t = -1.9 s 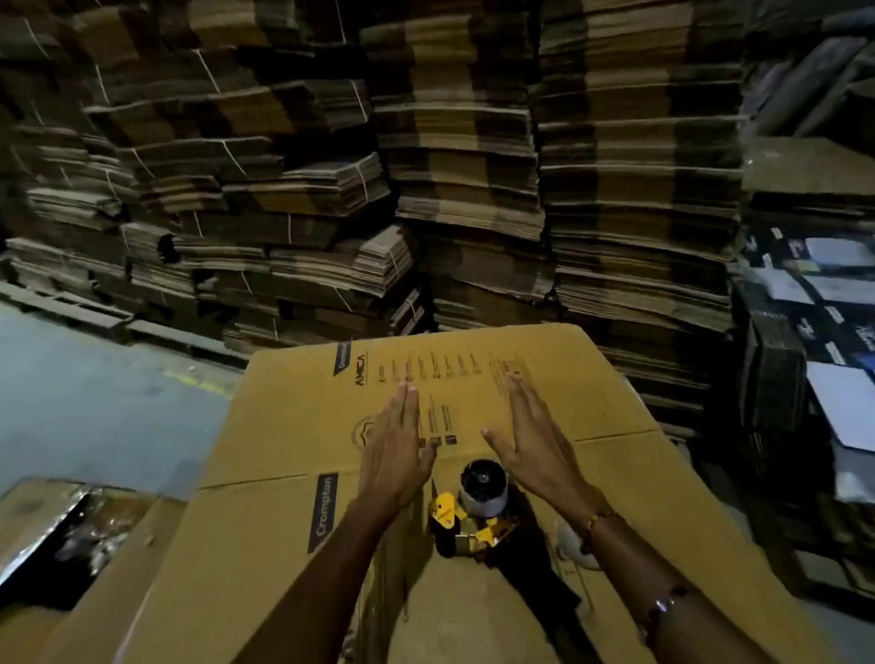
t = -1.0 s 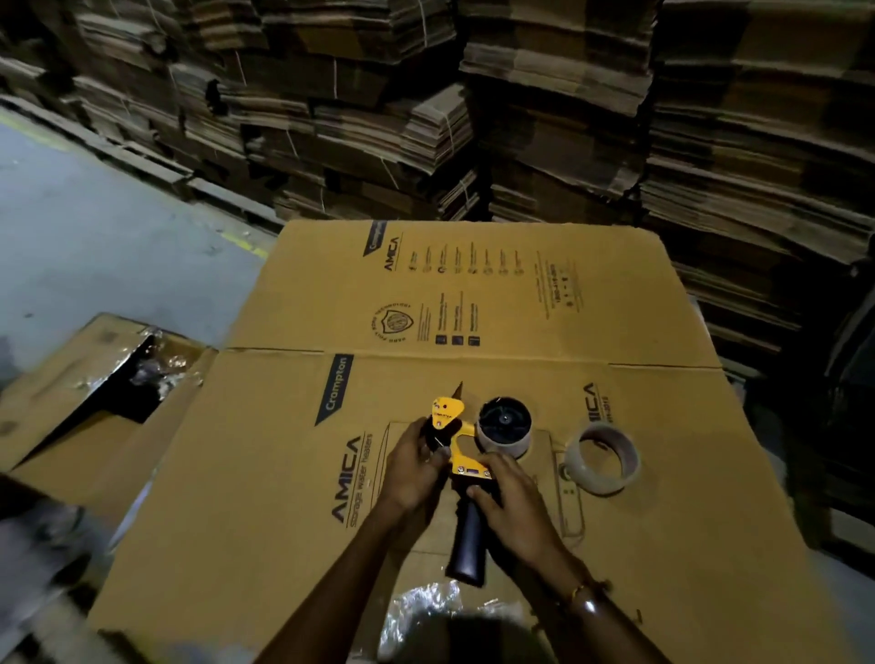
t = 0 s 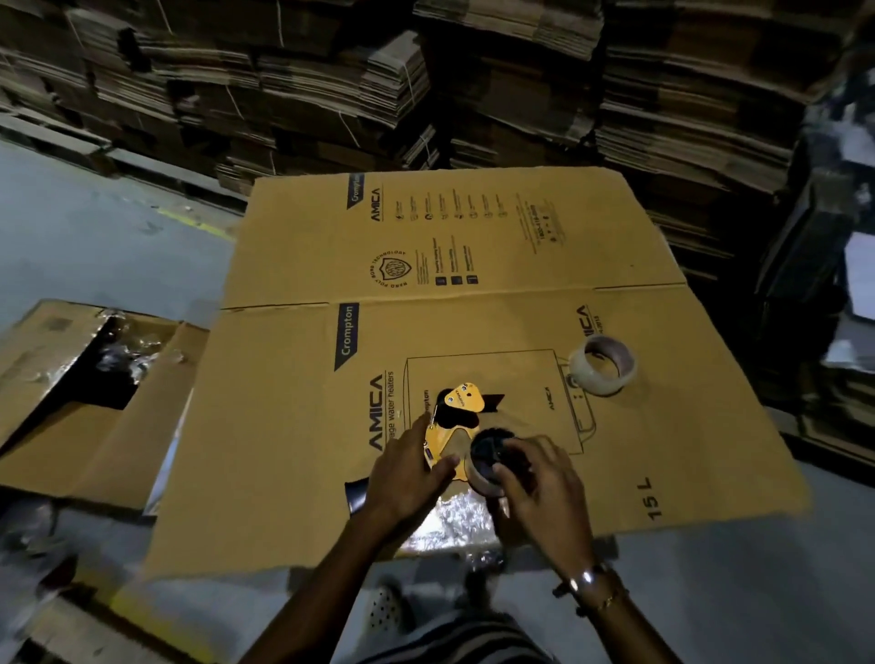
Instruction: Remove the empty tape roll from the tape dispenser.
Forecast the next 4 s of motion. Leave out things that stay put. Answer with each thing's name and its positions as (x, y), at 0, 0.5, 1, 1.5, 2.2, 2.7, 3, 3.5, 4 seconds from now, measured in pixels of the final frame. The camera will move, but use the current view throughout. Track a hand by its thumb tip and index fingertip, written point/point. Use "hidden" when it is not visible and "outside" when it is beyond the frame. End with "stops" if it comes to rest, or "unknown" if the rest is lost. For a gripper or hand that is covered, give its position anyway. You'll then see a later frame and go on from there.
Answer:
yellow and black tape dispenser: (448, 442) (438, 456) (450, 454) (468, 452) (460, 448) (450, 447) (434, 442) (421, 432) (458, 440)
empty white tape core: (494, 460) (486, 466) (486, 481) (491, 480) (495, 471) (493, 459) (482, 451) (479, 439) (496, 450)
left hand: (461, 449)/(432, 410) (455, 472)/(433, 409) (448, 426)/(432, 430) (442, 420)/(430, 424) (465, 494)/(450, 451) (445, 483)/(406, 433) (432, 477)/(408, 442) (434, 469)/(401, 417) (441, 454)/(418, 392)
right hand: (494, 471)/(503, 441) (465, 483)/(496, 421) (467, 510)/(488, 435) (477, 511)/(488, 433) (481, 499)/(490, 430) (478, 495)/(490, 423) (460, 476)/(487, 413) (464, 477)/(488, 398) (476, 484)/(494, 407)

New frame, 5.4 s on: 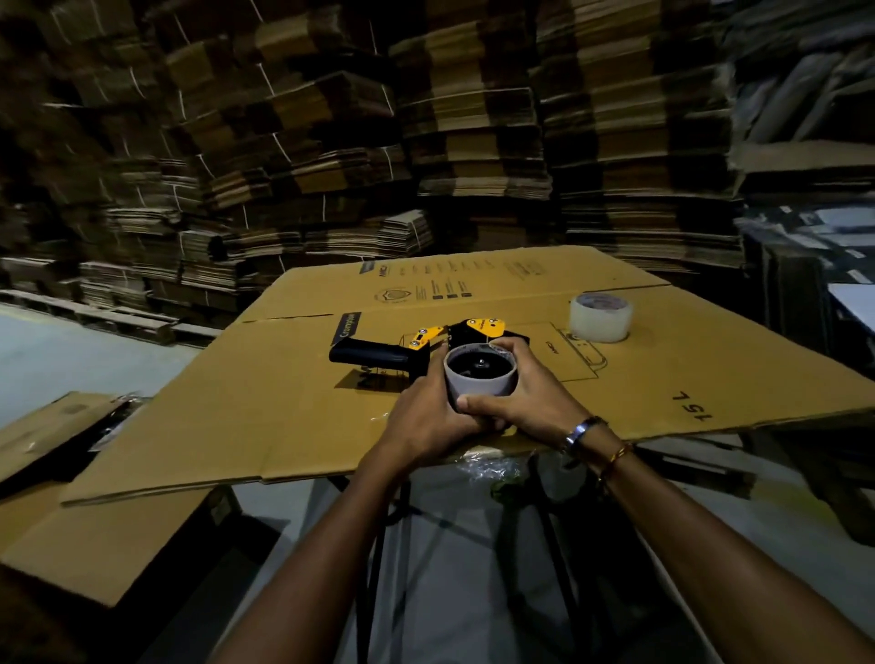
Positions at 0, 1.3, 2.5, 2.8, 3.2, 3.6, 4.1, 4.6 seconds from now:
left hand: (509, 424)/(456, 341) (502, 422)/(467, 349) (504, 422)/(470, 352) (495, 409)/(470, 345) (499, 412)/(469, 350) (499, 414)/(465, 346) (501, 419)/(474, 354) (502, 416)/(465, 357)
right hand: (460, 404)/(486, 346) (455, 409)/(479, 339) (457, 406)/(476, 347) (441, 402)/(500, 321) (450, 394)/(483, 331) (450, 397)/(480, 328) (455, 388)/(479, 331) (442, 389)/(478, 340)

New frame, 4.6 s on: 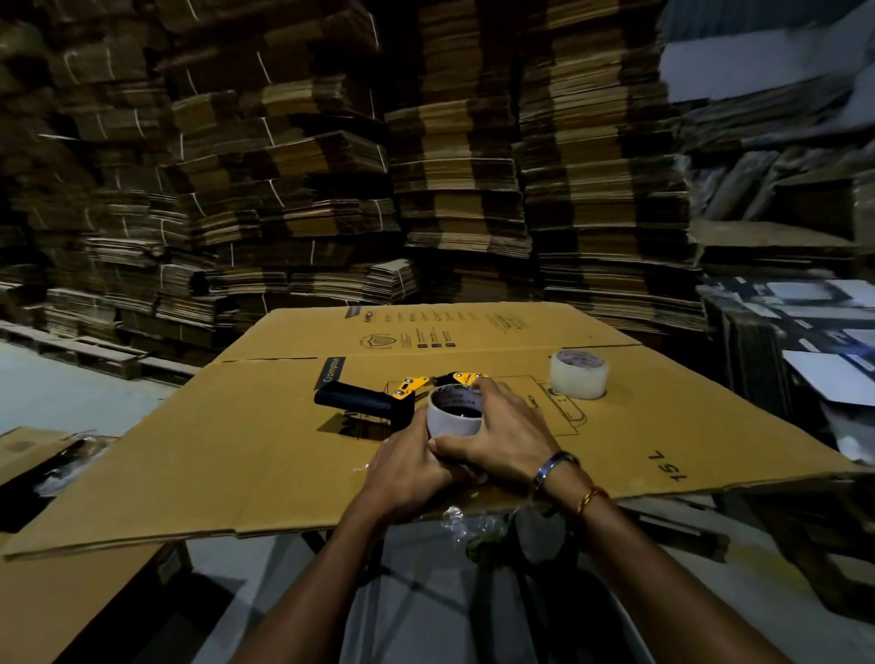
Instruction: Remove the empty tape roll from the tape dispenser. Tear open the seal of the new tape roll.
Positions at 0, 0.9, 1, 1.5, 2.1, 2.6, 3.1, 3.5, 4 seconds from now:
empty white tape core: (457, 412) (462, 417) (462, 418) (457, 417) (543, 306) (532, 411) (527, 439) stops
left hand: (488, 470)/(452, 408) (489, 468)/(453, 405) (489, 469)/(451, 407) (486, 467)/(451, 395) (487, 469)/(443, 405) (479, 453)/(435, 399) (452, 438)/(404, 382) (442, 428)/(404, 382) (444, 427)/(407, 385)
right hand: (430, 440)/(465, 391) (441, 443)/(463, 379) (440, 443)/(462, 379) (438, 449)/(454, 374) (529, 320)/(541, 288) (512, 429)/(534, 377) (520, 410)/(532, 384) (587, 400)/(605, 372) (585, 394)/(572, 360)

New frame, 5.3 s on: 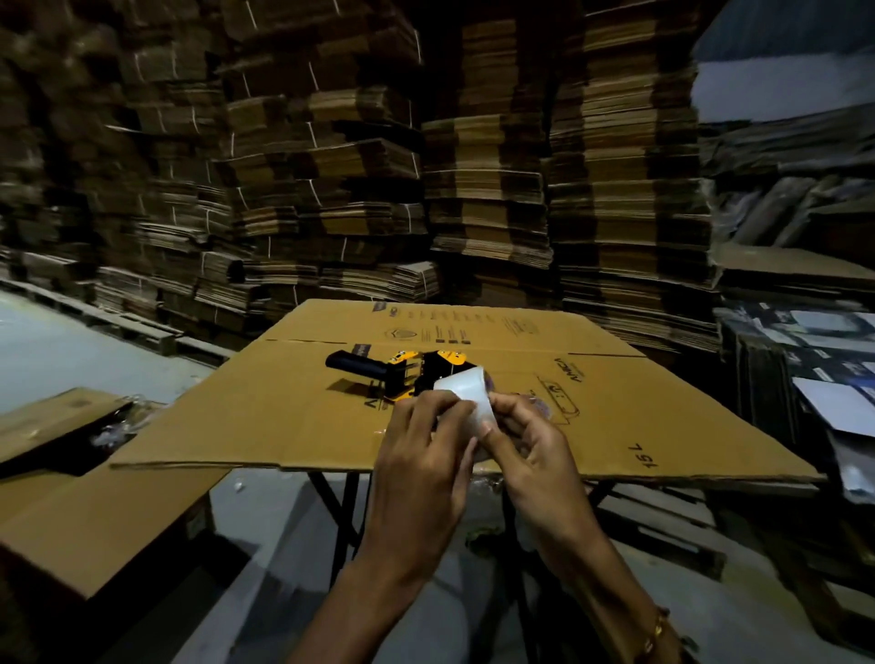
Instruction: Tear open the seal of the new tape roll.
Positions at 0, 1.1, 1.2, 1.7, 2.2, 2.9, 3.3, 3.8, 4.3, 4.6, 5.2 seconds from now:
full clear tape roll: (466, 401) (454, 436) (460, 443) (440, 461) (442, 448) (450, 457) (454, 448) (453, 457) (448, 469) (453, 492) (465, 520)
left hand: (474, 437)/(467, 402) (466, 510)/(466, 455) (468, 505)/(460, 442) (481, 484)/(427, 401) (475, 496)/(410, 389) (476, 518)/(419, 415) (480, 499)/(411, 413) (480, 512)/(417, 423) (468, 527)/(440, 425) (450, 561)/(445, 444) (440, 578)/(453, 453)
right hand: (480, 421)/(469, 399) (464, 464)/(462, 430) (466, 466)/(459, 434) (465, 448)/(454, 442) (446, 482)/(482, 434) (484, 470)/(503, 477) (463, 485)/(496, 463) (470, 495)/(497, 477) (471, 519)/(499, 482) (467, 560)/(491, 476) (455, 597)/(479, 464)

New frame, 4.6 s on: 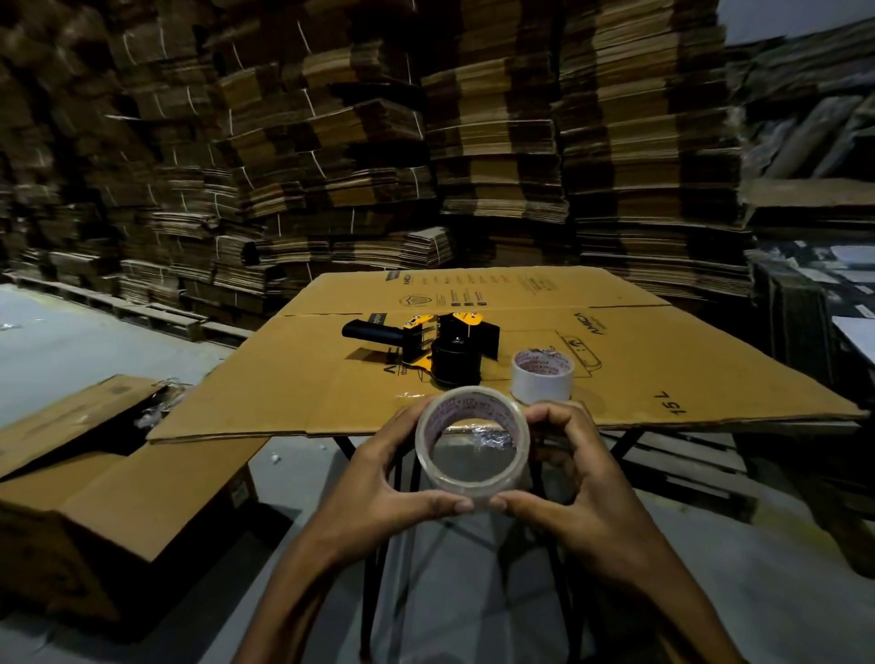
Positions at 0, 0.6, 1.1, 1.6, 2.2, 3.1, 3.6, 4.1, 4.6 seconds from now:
full clear tape roll: (473, 444) (487, 470) (515, 452) (512, 451) (449, 458) (461, 481) (448, 490) (449, 497) (445, 508)
left hand: (475, 509)/(463, 398) (465, 525)/(472, 406) (476, 487)/(461, 445) (497, 458)/(473, 428) (408, 435)/(417, 401) (429, 443)/(453, 422) (420, 449)/(443, 432) (419, 455)/(446, 441) (417, 467)/(438, 453)
right hand: (491, 507)/(511, 426) (481, 543)/(498, 415) (483, 514)/(538, 408) (470, 493)/(548, 416) (438, 517)/(496, 468) (462, 549)/(495, 456) (463, 529)/(490, 467) (455, 523)/(483, 463) (483, 491)/(496, 461)

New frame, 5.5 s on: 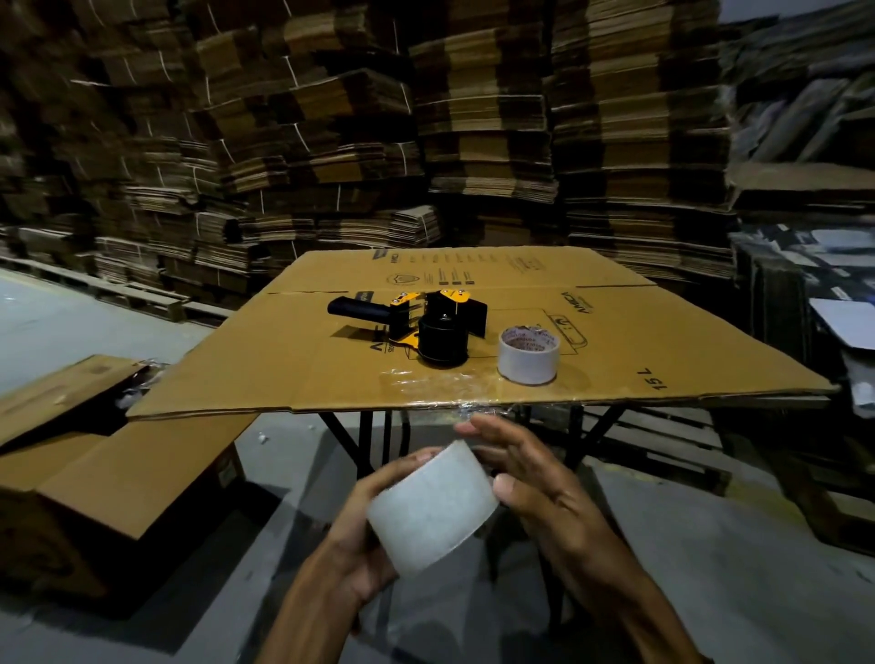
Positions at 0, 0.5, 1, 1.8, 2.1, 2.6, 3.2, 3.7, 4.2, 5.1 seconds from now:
full clear tape roll: (432, 508) (455, 476) (475, 466) (479, 467) (488, 466) (494, 449) (493, 450) (485, 450) (481, 449) (478, 455)
left hand: (442, 470)/(462, 466) (419, 440)/(445, 458) (454, 455)/(445, 449) (450, 454)/(455, 456) (452, 452)/(454, 460) (447, 448)/(446, 460) (454, 425)/(453, 436) (442, 423)/(456, 430) (412, 418)/(436, 439) (431, 417)/(447, 425)
right hand: (484, 481)/(464, 426) (469, 504)/(461, 433) (460, 504)/(468, 433) (461, 507)/(475, 435) (464, 498)/(473, 435) (470, 482)/(487, 408) (471, 480)/(487, 417) (478, 481)/(489, 420) (465, 483)/(484, 414) (462, 484)/(477, 424)

